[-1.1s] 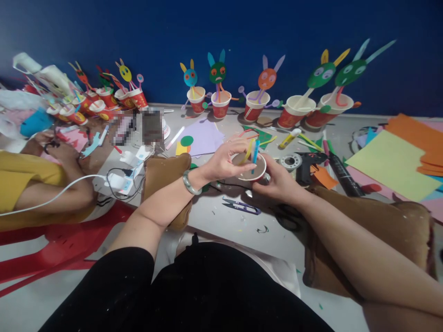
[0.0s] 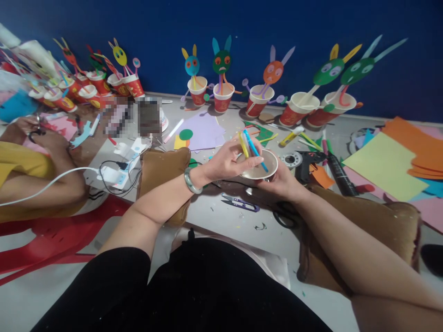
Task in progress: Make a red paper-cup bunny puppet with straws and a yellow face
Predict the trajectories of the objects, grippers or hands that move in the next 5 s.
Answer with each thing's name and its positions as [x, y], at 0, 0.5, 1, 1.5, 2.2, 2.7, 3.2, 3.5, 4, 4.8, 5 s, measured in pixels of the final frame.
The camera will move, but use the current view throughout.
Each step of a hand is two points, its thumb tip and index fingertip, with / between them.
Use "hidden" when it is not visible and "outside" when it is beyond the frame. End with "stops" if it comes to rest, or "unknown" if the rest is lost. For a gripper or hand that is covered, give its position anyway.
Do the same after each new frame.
red paper cup: [260, 168] [264, 167] [267, 166] [265, 164] [266, 161] [267, 162] [264, 162] [260, 160] [251, 155] [248, 160] [249, 160]
joined yellow and blue straws: [249, 148] [241, 144] [242, 148] [241, 145] [241, 151] [242, 152] [242, 152] [239, 144] [235, 136] [240, 138] [241, 138]
left hand: [266, 166]/[257, 156] [261, 155]/[255, 156] [261, 155]/[256, 152] [260, 153]/[255, 152] [255, 158]/[251, 151] [262, 160]/[251, 154] [263, 160]/[253, 155] [263, 149]/[249, 149] [259, 142]/[247, 143] [261, 151]/[255, 152] [261, 155]/[259, 156]
right hand: [245, 182]/[249, 158] [246, 183]/[253, 155] [246, 180]/[254, 161] [245, 178]/[251, 155] [243, 175]/[249, 144] [244, 176]/[251, 146] [243, 175]/[249, 147] [246, 175]/[250, 146] [248, 166]/[262, 153] [250, 162]/[262, 161] [249, 162]/[263, 160]

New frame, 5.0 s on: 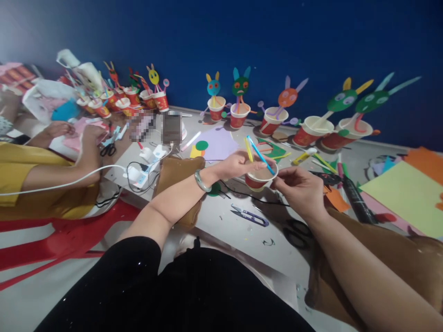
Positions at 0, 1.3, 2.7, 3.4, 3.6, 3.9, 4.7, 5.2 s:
red paper cup: [260, 174] [261, 161] [265, 158] [265, 160] [264, 161] [263, 164] [273, 158] [274, 158]
joined yellow and blue straws: [255, 153] [259, 138] [272, 139] [273, 138] [272, 139] [269, 141] [292, 131] [285, 133]
left hand: [272, 171]/[270, 172] [271, 169]/[264, 134] [267, 165]/[260, 127] [269, 168]/[267, 140] [268, 157]/[263, 147] [264, 151]/[259, 153] [264, 147]/[256, 149] [252, 143]/[244, 146]
right hand: [261, 176]/[275, 176] [265, 168]/[274, 171] [265, 172]/[272, 173] [265, 169]/[275, 170] [265, 168]/[276, 171] [264, 172]/[275, 173] [274, 165]/[288, 168] [273, 164]/[289, 168]

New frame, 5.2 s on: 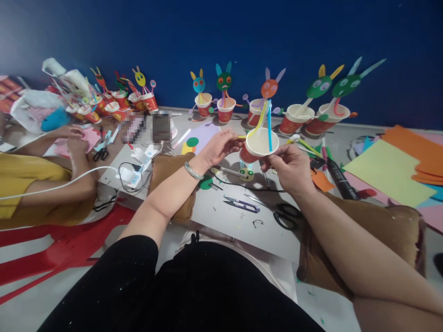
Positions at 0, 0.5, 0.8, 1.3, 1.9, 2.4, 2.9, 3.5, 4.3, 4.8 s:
red paper cup: [260, 147] [247, 155] [245, 158] [244, 161] stops
joined yellow and blue straws: [267, 122] [246, 138] [243, 142] [244, 142] [245, 142] [248, 140] [249, 143] [250, 144] [249, 141] [251, 144]
left hand: [238, 135]/[231, 138] [247, 140]/[245, 137] [251, 143]/[246, 145] [256, 145]/[249, 150] [257, 147]/[249, 153] [255, 143]/[249, 147] [254, 148]/[250, 151] [257, 151]/[252, 149] [256, 150]/[254, 147] [256, 148]/[256, 146]
right hand: [258, 152]/[274, 155] [247, 163]/[262, 164] [248, 165]/[260, 166] [249, 161]/[257, 163] [250, 159]/[260, 170] [255, 156]/[264, 167] [256, 158]/[263, 167] [249, 164]/[266, 156] [240, 172]/[255, 154] [235, 176]/[248, 154]

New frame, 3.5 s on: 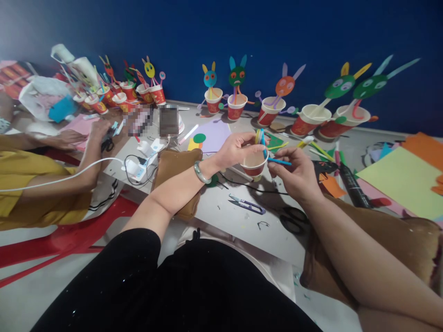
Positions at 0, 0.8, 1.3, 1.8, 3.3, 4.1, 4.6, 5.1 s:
red paper cup: [253, 163] [252, 164] [254, 163] [257, 166] [266, 162] [260, 167] [265, 164] [279, 155]
joined yellow and blue straws: [262, 143] [262, 140] [263, 144] [264, 145] [271, 141] [263, 149] [273, 142] [299, 132]
right hand: [260, 164]/[278, 157] [249, 172]/[266, 154] [243, 175]/[258, 154] [242, 177]/[255, 150] [248, 169]/[265, 145] [243, 177]/[259, 157] [249, 169]/[262, 153] [264, 156]/[278, 142]

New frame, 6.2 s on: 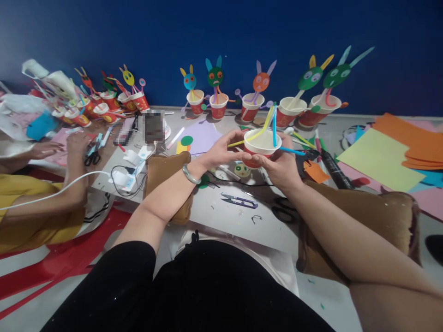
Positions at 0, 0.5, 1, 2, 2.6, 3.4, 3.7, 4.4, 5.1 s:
red paper cup: [260, 148] [250, 154] [254, 174] [254, 173] [253, 170] [250, 156] [251, 173] [244, 181] [236, 182]
joined yellow and blue straws: [271, 124] [258, 124] [275, 153] [271, 154] [270, 153] [259, 134] [269, 153] [260, 161] [251, 164]
left hand: [253, 157]/[248, 140] [248, 150]/[251, 138] [255, 177]/[257, 163] [255, 181]/[255, 163] [260, 176]/[254, 159] [248, 159]/[251, 142] [253, 176]/[256, 163] [256, 159]/[250, 155] [261, 157]/[248, 155]
right hand: [250, 156]/[257, 135] [252, 177]/[252, 153] [261, 161]/[264, 151] [251, 153]/[265, 152] [250, 155]/[263, 153] [279, 138]/[275, 137] [256, 160]/[265, 152] [244, 165]/[262, 161] [237, 167]/[256, 154]

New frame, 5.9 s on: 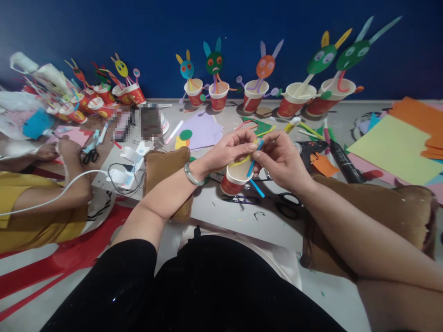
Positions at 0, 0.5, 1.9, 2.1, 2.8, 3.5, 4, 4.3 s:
left hand: [265, 140]/[253, 146] [268, 143]/[251, 146] [273, 144]/[254, 148] [272, 143]/[252, 148] [264, 141]/[250, 144] [267, 158]/[248, 156] [265, 164]/[255, 162] [264, 158]/[255, 160]
right hand: [242, 157]/[260, 145] [245, 157]/[259, 148] [249, 149]/[264, 150] [247, 148]/[264, 148] [244, 147]/[260, 147] [248, 142]/[265, 144] stops

